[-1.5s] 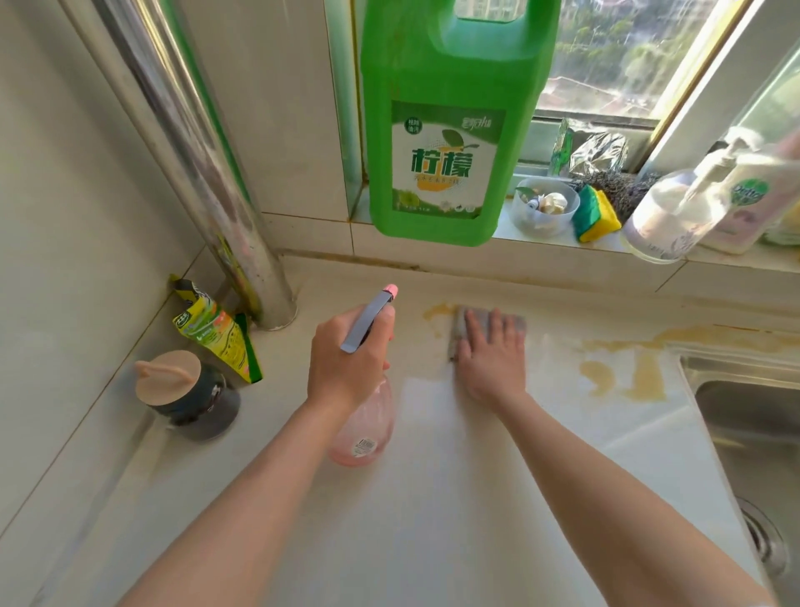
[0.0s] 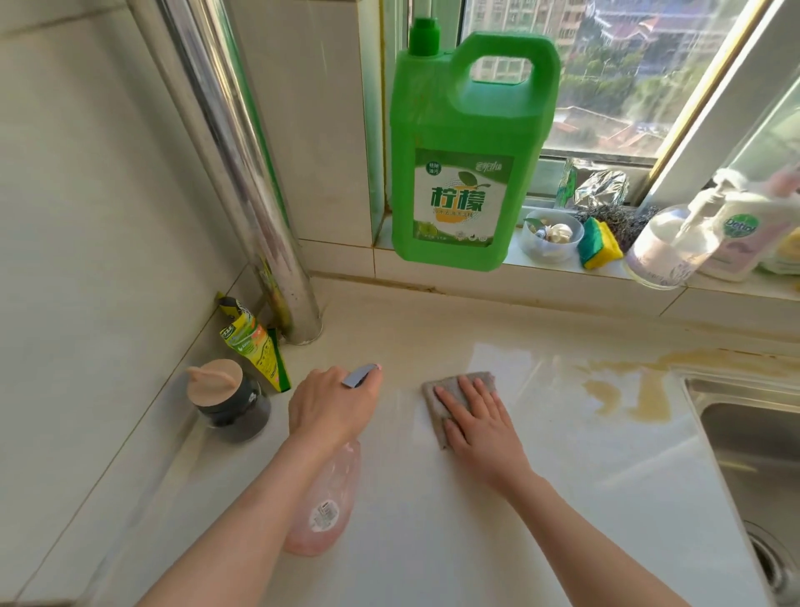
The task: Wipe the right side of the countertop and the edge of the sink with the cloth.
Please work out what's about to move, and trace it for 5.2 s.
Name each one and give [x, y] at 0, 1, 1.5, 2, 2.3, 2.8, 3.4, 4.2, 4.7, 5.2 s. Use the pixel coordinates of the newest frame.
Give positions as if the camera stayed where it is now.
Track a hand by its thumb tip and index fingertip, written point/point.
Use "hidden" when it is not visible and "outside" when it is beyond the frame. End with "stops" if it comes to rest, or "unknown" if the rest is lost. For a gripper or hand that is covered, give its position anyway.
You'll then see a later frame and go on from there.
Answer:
pink spray bottle: [328, 482] [317, 420] [351, 448] [541, 452] [597, 441] [605, 445] [599, 446] [723, 436] [771, 429] [751, 408]
grey and pink cleaning cloth: [455, 399] [483, 333] [477, 434] [580, 436] [631, 389] [575, 397] [587, 381] [671, 354] outside outside
left hand: [374, 358]/[357, 405] [325, 325]/[335, 355] [364, 353]/[372, 378] [559, 356]/[558, 371] [600, 353]/[599, 370] [610, 361]/[595, 367] [606, 358]/[613, 372] [744, 348]/[730, 371] outside/[768, 363] [765, 317]/[770, 334]
right hand: [452, 420]/[439, 381] [473, 344]/[476, 318] [463, 460]/[460, 423] [586, 462]/[562, 419] [632, 403]/[616, 371] [576, 427]/[549, 396] [575, 399]/[555, 369] [660, 368]/[651, 341] outside/[796, 358] outside

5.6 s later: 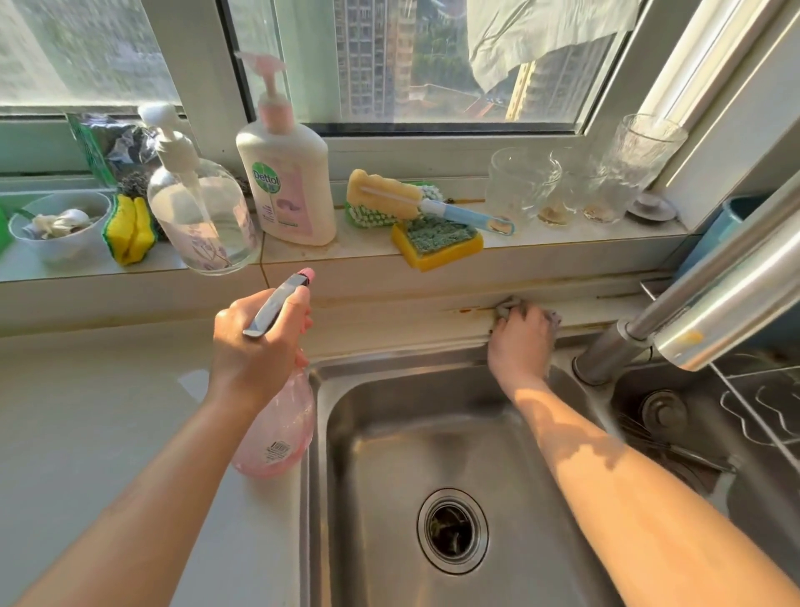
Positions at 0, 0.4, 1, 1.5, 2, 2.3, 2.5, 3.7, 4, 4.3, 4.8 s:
pink spray bottle: [278, 413] [279, 420] [284, 417] [286, 420] [276, 419] [275, 418] [276, 419] outside outside outside hidden
grey and pink cleaning cloth: [522, 312] [441, 323] [567, 302] [518, 312] [430, 324] [494, 315] [421, 325] outside outside outside outside
left hand: [297, 290]/[307, 325] [295, 296]/[308, 321] [309, 289]/[309, 330] [322, 291]/[313, 331] [286, 298]/[304, 321] [278, 292]/[298, 321] [282, 293]/[297, 325] outside outside outside unknown
right hand: [507, 321]/[513, 318] [422, 335]/[421, 327] [569, 316]/[569, 312] [515, 327]/[509, 308] [450, 341]/[422, 323] [494, 340]/[483, 310] [420, 352]/[403, 319] outside outside/[150, 594] outside outside

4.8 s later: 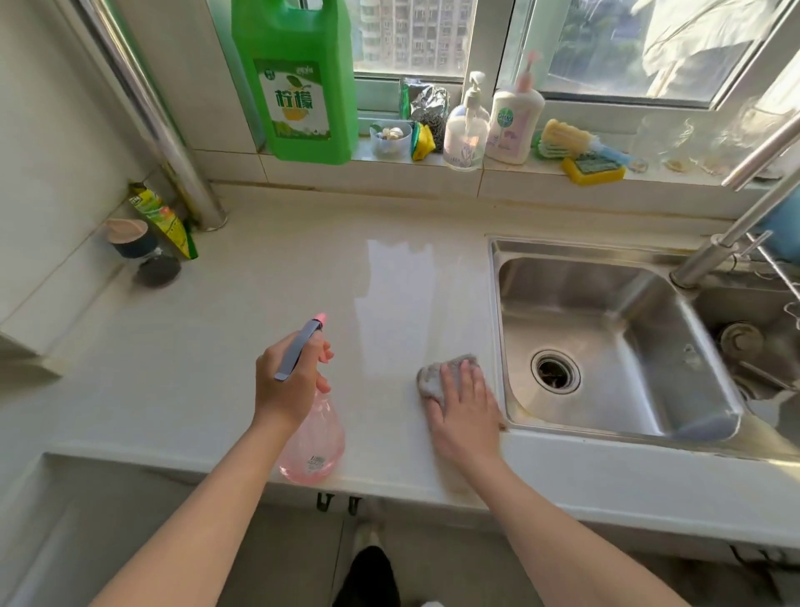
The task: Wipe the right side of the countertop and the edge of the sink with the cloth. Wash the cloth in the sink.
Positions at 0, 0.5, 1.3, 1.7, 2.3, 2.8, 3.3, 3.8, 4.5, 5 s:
pink spray bottle: [314, 429] [279, 467] outside outside outside outside outside outside hidden hidden
grey and pink cleaning cloth: [448, 379] [438, 407] [179, 402] [69, 410] outside outside outside outside [172, 453] [559, 476]
left hand: [314, 335]/[326, 360] [270, 361]/[288, 389] outside outside outside outside outside outside [144, 418]/[167, 417] [546, 460]/[548, 445]
right hand: [432, 396]/[447, 363] [427, 426]/[443, 387] [162, 424]/[182, 384] [53, 434]/[69, 394] outside outside outside outside [194, 432]/[206, 415] [587, 473]/[590, 448]

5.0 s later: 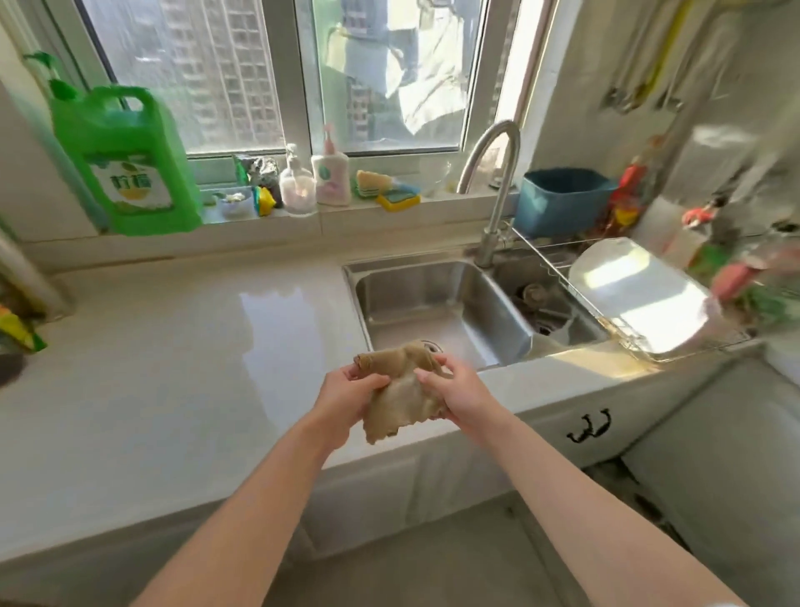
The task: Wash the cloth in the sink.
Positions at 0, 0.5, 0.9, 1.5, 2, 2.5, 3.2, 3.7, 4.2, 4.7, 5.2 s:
grey and pink cleaning cloth: [400, 389] [478, 325] [462, 275] [473, 247] [458, 254] [454, 258] [441, 271] [444, 260] [447, 270] [441, 253] [448, 241]
left hand: [387, 380]/[389, 373] [469, 297]/[487, 307] [449, 255]/[457, 264] [457, 231]/[465, 238] [441, 242]/[452, 244] [437, 248]/[452, 246] [424, 261]/[428, 270] [426, 242]/[445, 253] [439, 249]/[440, 257] [427, 253]/[422, 256] [444, 228]/[451, 234]
right hand: [413, 377]/[416, 366] [488, 321]/[485, 309] [490, 273]/[481, 282] [506, 220]/[509, 226] [514, 218]/[514, 229] [516, 219]/[518, 228] [440, 248]/[440, 254] [437, 235]/[438, 238] [436, 241]/[431, 250] [449, 224]/[443, 230] [444, 223]/[449, 228]

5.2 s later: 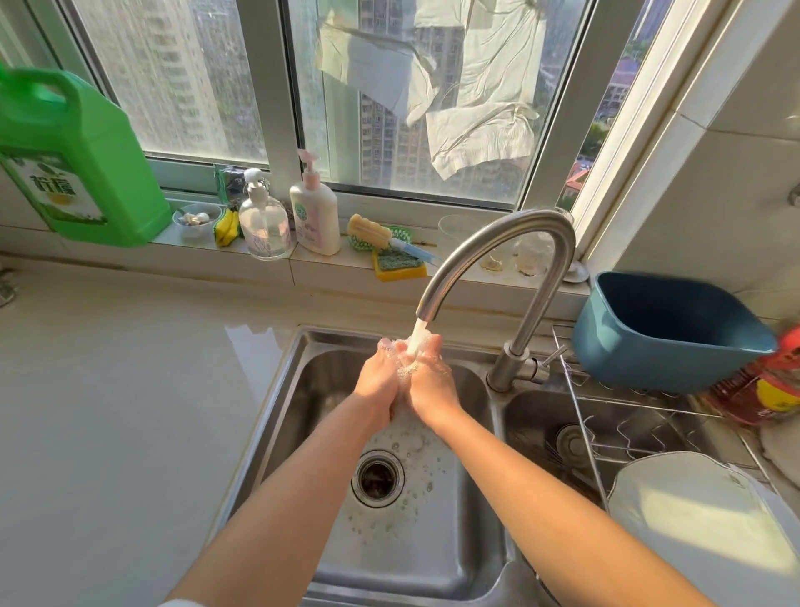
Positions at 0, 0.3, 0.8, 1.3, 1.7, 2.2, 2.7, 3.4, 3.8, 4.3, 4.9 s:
grey and pink cleaning cloth: [404, 369] [396, 390] [394, 369] [405, 374] [399, 379] [398, 361] [404, 367] [404, 387] [397, 361] [411, 359] [410, 394]
left hand: [409, 343]/[415, 358] [400, 357]/[409, 370] [378, 368]/[394, 372] [415, 339]/[417, 357] [396, 352]/[408, 370] [379, 342]/[405, 360] [404, 335]/[420, 352] [403, 346]/[401, 369] [375, 357]/[382, 354] [406, 337]/[427, 362] [405, 348]/[409, 374]
right hand: [403, 340]/[410, 351] [398, 346]/[388, 354] [403, 348]/[390, 350] [421, 332]/[408, 351] [408, 332]/[387, 355] [401, 330]/[395, 333] [395, 340]/[405, 342] [394, 355]/[401, 377] [419, 327]/[412, 329] [398, 342]/[418, 332] [393, 362]/[394, 382]

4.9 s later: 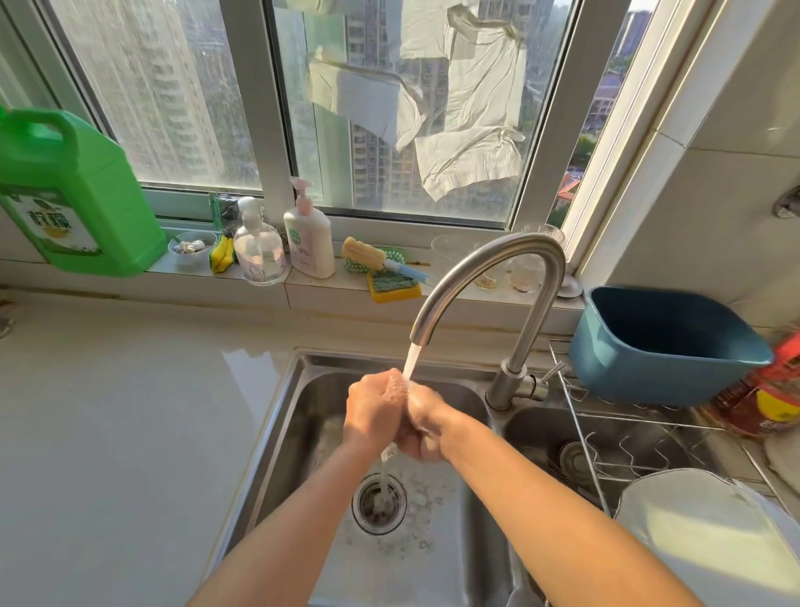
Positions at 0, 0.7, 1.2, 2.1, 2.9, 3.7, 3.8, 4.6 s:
grey and pink cleaning cloth: [408, 419] [481, 407] [486, 420] [382, 454] [388, 436] [486, 412] [486, 403] [490, 329]
left hand: [400, 373]/[406, 398] [470, 374]/[472, 398] [469, 381]/[485, 399] [381, 419]/[409, 392] [370, 405]/[385, 391] [485, 406]/[473, 399] [488, 396]/[469, 390] [481, 299]/[477, 297]
right hand: [389, 386]/[391, 407] [549, 384]/[573, 373] [535, 375]/[553, 352] [369, 476]/[369, 491] [385, 467]/[390, 438] [490, 391]/[488, 377] [498, 390]/[494, 371] [530, 281]/[509, 281]

